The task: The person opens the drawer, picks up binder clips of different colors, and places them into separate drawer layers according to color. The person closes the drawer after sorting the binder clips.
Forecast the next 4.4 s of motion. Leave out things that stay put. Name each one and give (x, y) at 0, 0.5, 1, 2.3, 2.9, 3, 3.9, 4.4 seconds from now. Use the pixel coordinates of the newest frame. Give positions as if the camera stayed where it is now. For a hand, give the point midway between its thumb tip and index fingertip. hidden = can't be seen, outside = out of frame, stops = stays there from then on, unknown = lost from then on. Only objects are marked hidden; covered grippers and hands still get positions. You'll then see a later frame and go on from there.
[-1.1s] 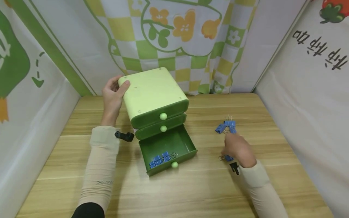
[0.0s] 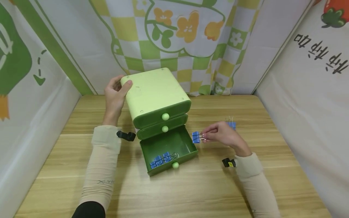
blue binder clip: (196, 137) (184, 142) (177, 150) (175, 156) stops
blue binder clip: (221, 130) (221, 130) (221, 130) (221, 130) (221, 130) (221, 130) (220, 130) (213, 132)
right hand: (198, 135) (185, 138) (177, 144) (175, 144) (200, 126) (206, 124) (221, 130) (211, 127)

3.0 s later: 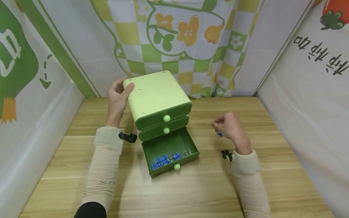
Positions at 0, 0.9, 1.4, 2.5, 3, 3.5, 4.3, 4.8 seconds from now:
blue binder clip: (220, 133) (221, 132) (214, 134) (196, 132) (188, 144) (181, 151) stops
right hand: (207, 125) (222, 132) (212, 129) (195, 129) (183, 139) (176, 146) (186, 136) (204, 124)

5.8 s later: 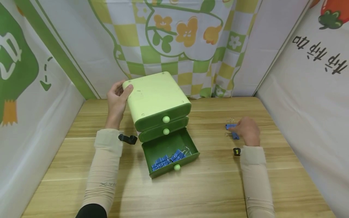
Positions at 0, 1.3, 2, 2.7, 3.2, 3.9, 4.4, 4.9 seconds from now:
blue binder clip: (235, 135) (206, 130) (191, 141) (187, 143) (183, 147) stops
right hand: (228, 131) (205, 125) (190, 134) (185, 137) (185, 136) (202, 120) (222, 113) (225, 116)

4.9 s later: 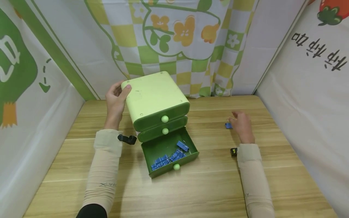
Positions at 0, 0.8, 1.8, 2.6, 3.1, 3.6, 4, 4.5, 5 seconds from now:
blue binder clip: (229, 125) (223, 128) (203, 129) (183, 136) (173, 141) (167, 151) stops
right hand: (225, 115) (219, 121) (202, 121) (183, 128) (174, 134) (165, 142) (171, 141) (176, 170) (173, 172)

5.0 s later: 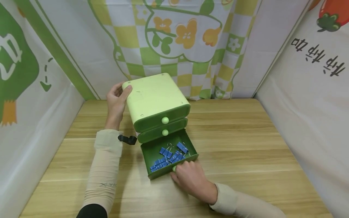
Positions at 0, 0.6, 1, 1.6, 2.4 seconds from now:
green bottom drawer with round knob: (168, 156) (168, 156) (167, 152) (165, 147) (164, 142)
right hand: (173, 173) (173, 169) (170, 163) (166, 153) (163, 147)

